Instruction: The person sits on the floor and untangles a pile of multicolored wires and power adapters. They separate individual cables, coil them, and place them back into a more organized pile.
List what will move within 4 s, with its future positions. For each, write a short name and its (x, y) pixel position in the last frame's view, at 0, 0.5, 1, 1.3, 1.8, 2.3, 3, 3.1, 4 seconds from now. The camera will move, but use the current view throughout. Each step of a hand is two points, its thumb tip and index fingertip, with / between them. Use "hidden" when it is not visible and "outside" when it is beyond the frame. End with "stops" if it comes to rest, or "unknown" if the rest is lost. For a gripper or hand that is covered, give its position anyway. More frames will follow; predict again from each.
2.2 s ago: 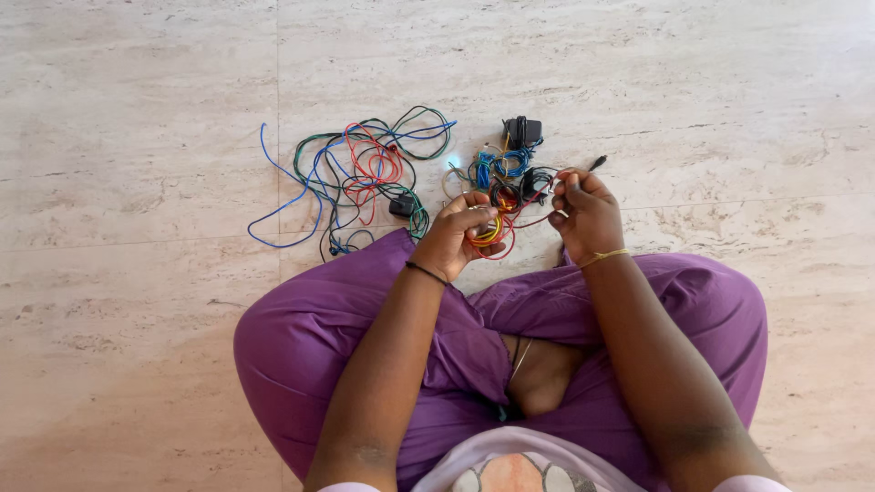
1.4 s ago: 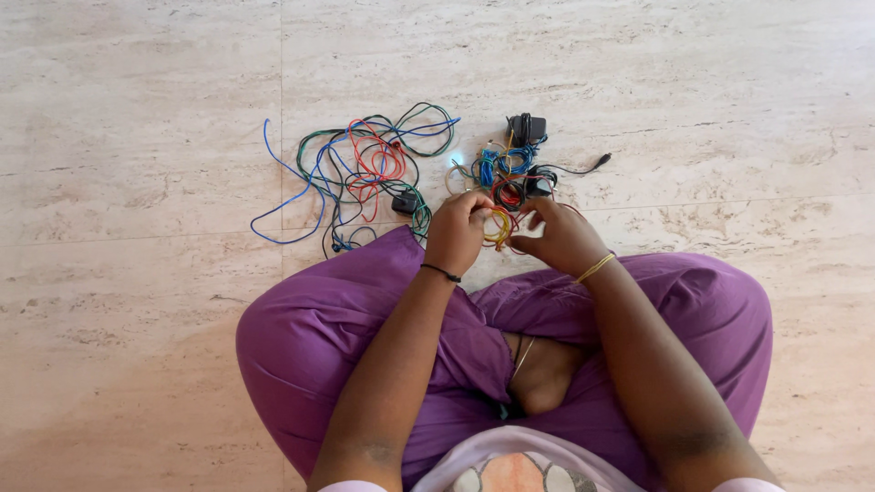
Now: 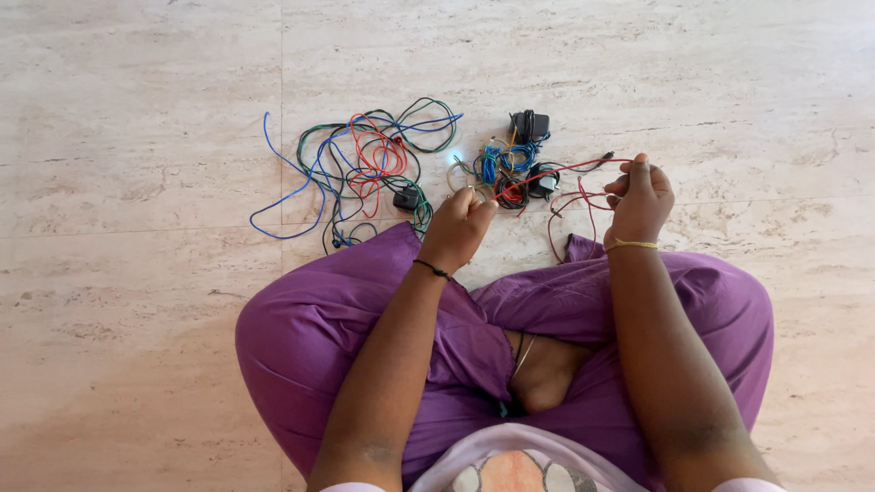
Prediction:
knotted red and yellow wire: (547, 178) (503, 212) (556, 183) (588, 173) (524, 197) (522, 218) (545, 187) (547, 187) (529, 226)
left hand: (492, 204)/(474, 219) (500, 215)/(499, 184) (468, 210)/(474, 200) (458, 212)/(430, 203) (496, 197)/(491, 184) (513, 216)/(518, 215) (448, 179)/(434, 202) (443, 188)/(437, 201) (516, 224)/(511, 210)
right hand: (643, 156)/(626, 170) (506, 221)/(498, 210) (582, 177)/(576, 181) (624, 152)/(626, 163) (541, 199)/(533, 196) (514, 236)/(515, 209) (635, 160)/(627, 150) (627, 155)/(618, 145) (593, 165)/(584, 152)

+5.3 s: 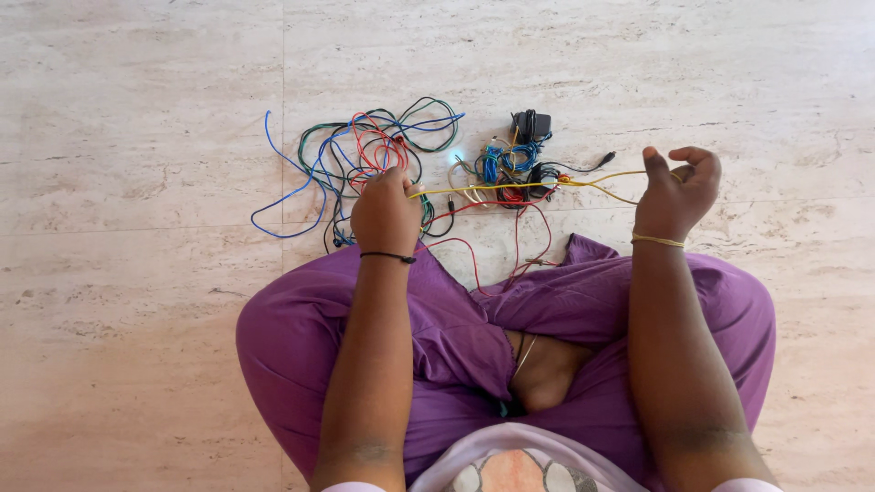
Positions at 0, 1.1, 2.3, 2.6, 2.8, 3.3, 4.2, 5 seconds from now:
knotted red and yellow wire: (547, 184) (516, 206) (524, 193) (543, 224) (539, 230) (539, 236) (523, 230) (521, 208)
left hand: (424, 184)/(407, 188) (505, 199)/(515, 218) (446, 182)/(430, 169) (483, 186)/(453, 155) (521, 214)/(523, 223) (546, 268)/(521, 206) (493, 192)/(512, 190) (500, 218)/(491, 216)
right hand: (647, 148)/(675, 152) (517, 218)/(507, 216) (597, 180)/(583, 177) (581, 189)/(571, 189) (573, 197)/(565, 190) (571, 183)/(581, 179) (539, 213)/(529, 188) (554, 204)/(550, 197)

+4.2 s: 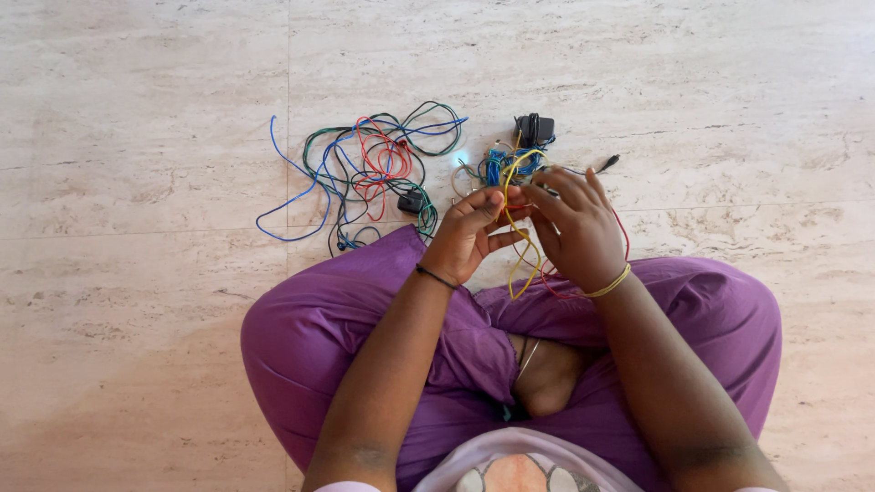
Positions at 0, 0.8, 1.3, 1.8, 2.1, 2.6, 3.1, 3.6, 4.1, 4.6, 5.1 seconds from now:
knotted red and yellow wire: (522, 232) (521, 210) (553, 178) (519, 204) (524, 221) (501, 238) (534, 184) (579, 230) (581, 224) (669, 207) (618, 218)
left hand: (492, 194)/(512, 193) (501, 220)/(492, 219) (474, 202)/(453, 200) (517, 218)/(519, 217) (512, 234)/(518, 244) (464, 201)/(463, 216) (380, 158)/(369, 195) (498, 203)/(484, 189) (525, 215)/(508, 202) (496, 223)/(489, 218) (565, 259)/(543, 185)
right hand: (539, 215)/(528, 190) (554, 206)/(549, 199) (596, 176)/(596, 172) (549, 208)/(567, 163) (517, 212)/(521, 171) (527, 237)/(513, 235) (574, 188)/(577, 187) (697, 151)/(665, 184) (682, 153)/(652, 191) (825, 160)/(795, 189) (728, 173)/(693, 206)

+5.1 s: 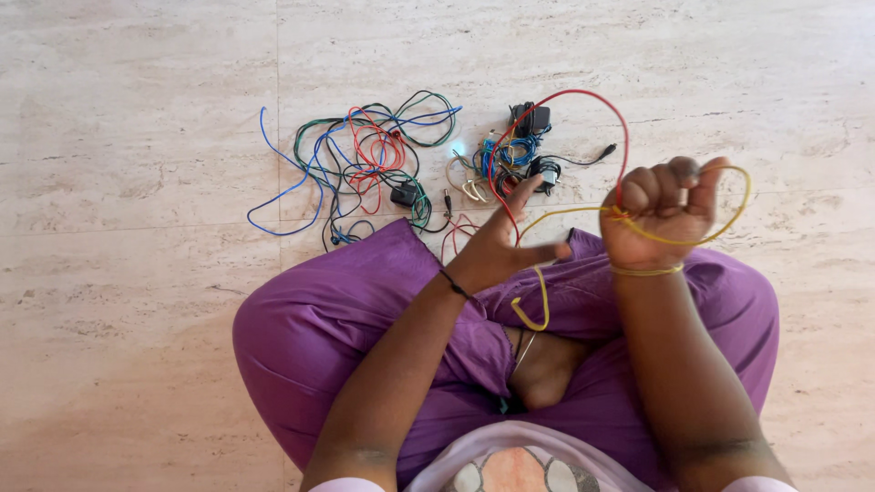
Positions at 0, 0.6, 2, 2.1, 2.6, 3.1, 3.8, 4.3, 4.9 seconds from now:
knotted red and yellow wire: (615, 212) (598, 179) (373, 149) (346, 139) (326, 151) (326, 162) stops
black power adapter with cord: (544, 172) (544, 172) (544, 172) (544, 172) (538, 192) (552, 194) (501, 188) (480, 196) (465, 216)
left hand: (562, 252)/(539, 177) (458, 183)/(462, 239) (369, 149)/(350, 162) (342, 145)/(320, 161) (387, 189)/(353, 169) (412, 213)/(347, 153) (509, 211)/(503, 197) (465, 196)/(471, 165) (455, 190)/(462, 183)
right hand: (727, 164)/(691, 198) (508, 225)/(494, 195) (581, 160)/(575, 164) (572, 165)/(570, 168) (536, 211)/(543, 179) (535, 203)/(555, 190) (546, 205)/(532, 186) (522, 217)/(520, 193) (514, 227)/(501, 211)

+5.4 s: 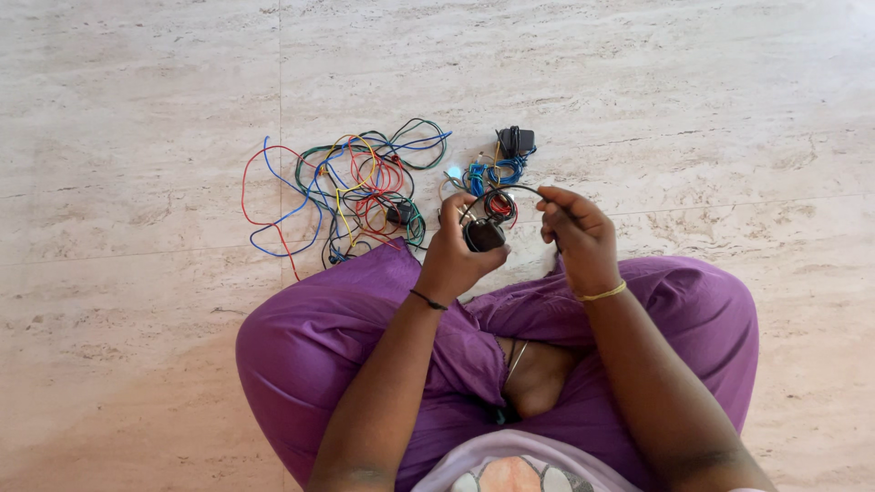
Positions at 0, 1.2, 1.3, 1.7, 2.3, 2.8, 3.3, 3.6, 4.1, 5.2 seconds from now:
black power adapter with cord: (483, 235) (444, 201) (455, 199) (487, 211) (495, 252) (490, 226) (490, 231) (492, 228) (478, 209) (395, 199)
left hand: (506, 248)/(469, 198) (466, 209)/(440, 184) (450, 193)/(445, 182) (490, 211)/(475, 196) (515, 254)/(500, 243) (479, 211)/(471, 198) (490, 224)/(485, 214) (493, 235)/(488, 209) (474, 207)/(473, 184) (381, 199)/(372, 192)
right hand: (550, 210)/(541, 193) (687, 188)/(685, 183) (625, 199)/(627, 225) (508, 241)/(516, 218) (526, 227)/(521, 223) (493, 259)/(498, 256) (514, 243)/(510, 237) (518, 239)/(509, 234) (549, 220)/(540, 215) (552, 255)/(539, 241)

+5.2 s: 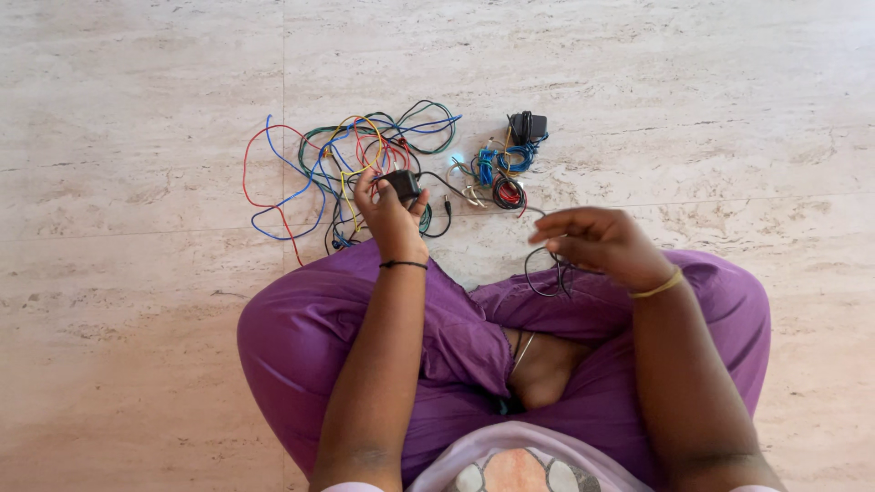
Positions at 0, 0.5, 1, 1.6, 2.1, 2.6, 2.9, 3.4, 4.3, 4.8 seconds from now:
black power adapter with cord: (399, 186) (460, 211) (527, 233) (634, 159) (506, 306) (496, 269) (482, 243) (540, 248) (342, 175) (360, 186)
coiled red and black wire: (509, 194) (509, 194) (509, 194) (509, 194) (509, 194) (509, 194) (509, 194) (509, 194) (510, 205) (511, 236)
left hand: (385, 185)/(375, 177) (485, 208)/(468, 202) (524, 224)/(524, 203) (531, 270)/(512, 269) (534, 237)/(522, 178) (437, 184)/(454, 211) (433, 176)/(425, 200) (570, 272)/(560, 236) (384, 177)/(366, 180) (393, 178)/(358, 183)
right hand: (559, 247)/(546, 233) (561, 277)/(549, 244) (573, 212)/(549, 225) (619, 184)/(603, 169) (530, 235)/(513, 230) (499, 273)/(477, 237) (494, 255)/(497, 267) (551, 222)/(542, 235) (494, 256)/(498, 221) (515, 262)/(520, 230)

